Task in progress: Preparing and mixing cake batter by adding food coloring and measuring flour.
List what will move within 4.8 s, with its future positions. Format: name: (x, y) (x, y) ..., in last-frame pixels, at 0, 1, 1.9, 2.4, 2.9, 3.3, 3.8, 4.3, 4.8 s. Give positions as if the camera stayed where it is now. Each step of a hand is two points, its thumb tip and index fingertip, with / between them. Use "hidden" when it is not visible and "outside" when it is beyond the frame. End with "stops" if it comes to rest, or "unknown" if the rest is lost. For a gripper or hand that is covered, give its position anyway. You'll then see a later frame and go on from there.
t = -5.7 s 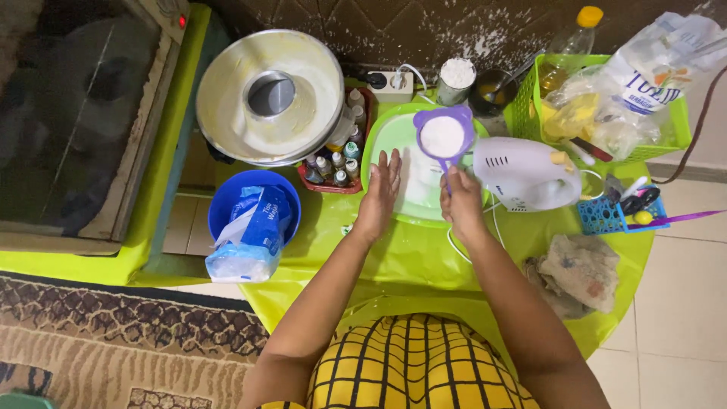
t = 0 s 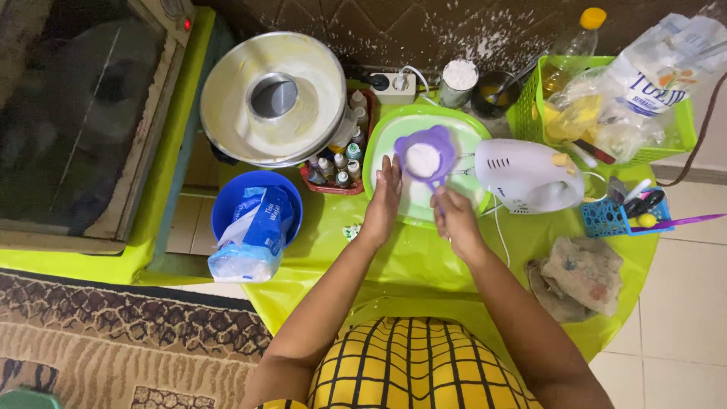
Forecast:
small purple sieve: (426, 160) (443, 153) (431, 157) (422, 163) (430, 160) (395, 177) (345, 188) stops
white electric hand mixer: (528, 176) (528, 176) (528, 176) (528, 176) (528, 176) (528, 176) (518, 183) (518, 203) (491, 198)
left hand: (384, 185)/(393, 159) (382, 183)/(391, 161) (380, 182)/(390, 161) (378, 183)/(389, 163) (412, 203)/(408, 187) (392, 207)/(399, 204) (345, 219)/(353, 219) (354, 226)/(358, 218) (351, 226)/(355, 217)
right hand: (444, 187)/(434, 204) (447, 188)/(434, 204) (442, 189)/(431, 206) (442, 188)/(429, 205) (437, 193)/(423, 207) (461, 206)/(463, 194) (546, 194)/(560, 163) (546, 208)/(563, 186) (517, 206)/(535, 180)

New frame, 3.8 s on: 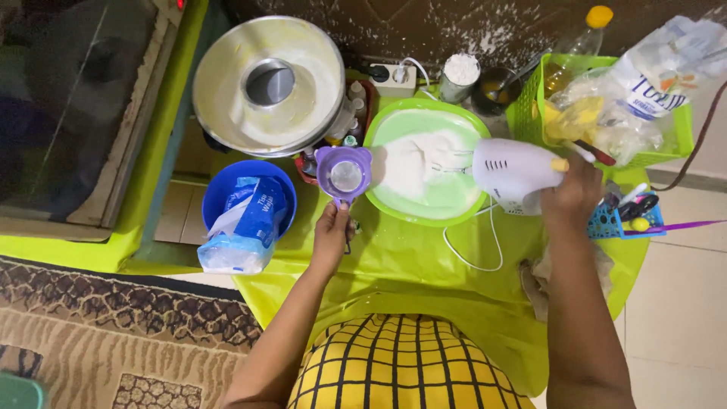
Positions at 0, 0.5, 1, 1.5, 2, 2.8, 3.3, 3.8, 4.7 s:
small purple sieve: (344, 176) (345, 176) (343, 176) (344, 178) (345, 178) (353, 175) (353, 174) (357, 183) (345, 189)
white electric hand mixer: (521, 175) (521, 196) (495, 190) (501, 196) (501, 173) (500, 192) (499, 160) (516, 204) (505, 194)
left hand: (343, 208)/(351, 209) (352, 216)/(356, 208) (350, 216)/(353, 207) (351, 218)/(356, 209) (355, 216)/(358, 208) (363, 210)/(367, 201) (364, 211)/(367, 202) (367, 220)/(371, 213) (359, 226)/(363, 217)
right hand: (549, 187)/(566, 156) (550, 202)/(568, 180) (521, 200)/(541, 173) (527, 196)/(543, 168) (525, 178)/(542, 139) (522, 196)/(542, 157) (515, 173)/(537, 119) (543, 210)/(552, 162) (531, 212)/(553, 158)

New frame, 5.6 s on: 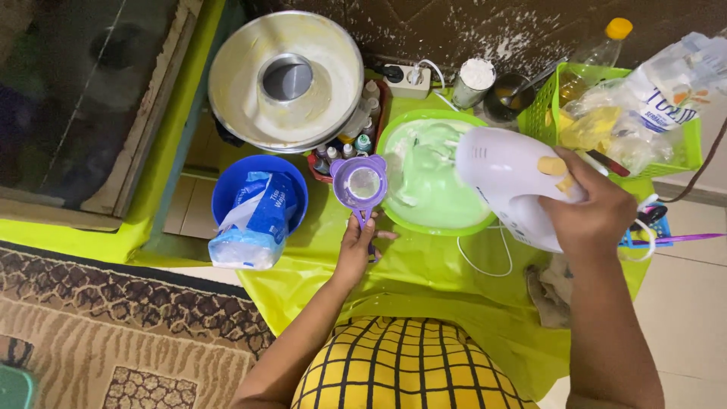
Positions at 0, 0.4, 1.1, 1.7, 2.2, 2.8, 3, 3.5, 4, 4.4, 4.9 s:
white electric hand mixer: (519, 184) (486, 202) (489, 172) (525, 183) (537, 194) (535, 169) (546, 175) (524, 212) (522, 205) (510, 186) (515, 202)
right hand: (544, 199)/(565, 148) (516, 210)/(516, 167) (502, 189)/(527, 135) (555, 189)/(566, 136) (565, 195)/(581, 151) (567, 182)/(577, 122) (571, 186)/(580, 130) (553, 224)/(551, 171) (544, 215)/(568, 167) (530, 201)/(555, 151) (544, 213)/(549, 163)

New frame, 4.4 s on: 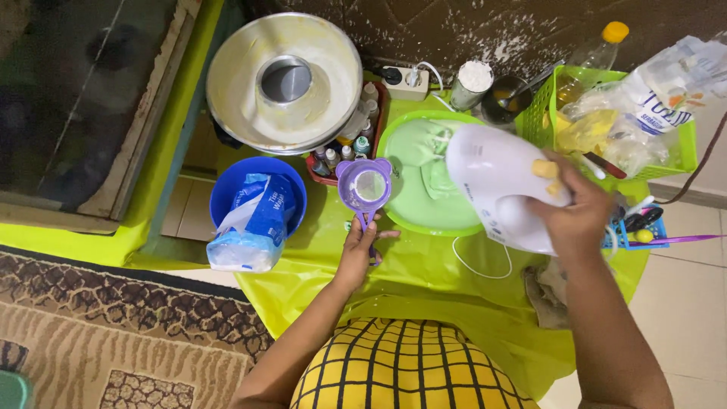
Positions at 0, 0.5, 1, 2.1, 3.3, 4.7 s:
white electric hand mixer: (508, 185) (513, 201) (476, 202) (517, 207) (524, 192) (505, 224)
right hand: (528, 201)/(553, 151) (542, 212)/(547, 163) (505, 221)/(496, 174) (542, 218)/(546, 161) (549, 201)/(556, 143) (525, 235)/(534, 184)

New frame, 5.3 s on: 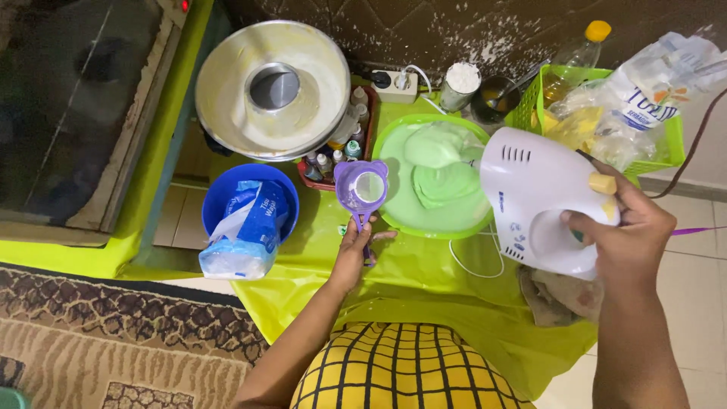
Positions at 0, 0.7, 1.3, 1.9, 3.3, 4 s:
white electric hand mixer: (546, 201) (504, 222) (522, 213) (530, 192) (528, 192) (539, 211)
right hand: (569, 215)/(600, 164) (526, 240)/(531, 183) (548, 235)/(568, 184) (551, 212)/(573, 164) (559, 202)/(567, 148) (564, 214)/(569, 169)

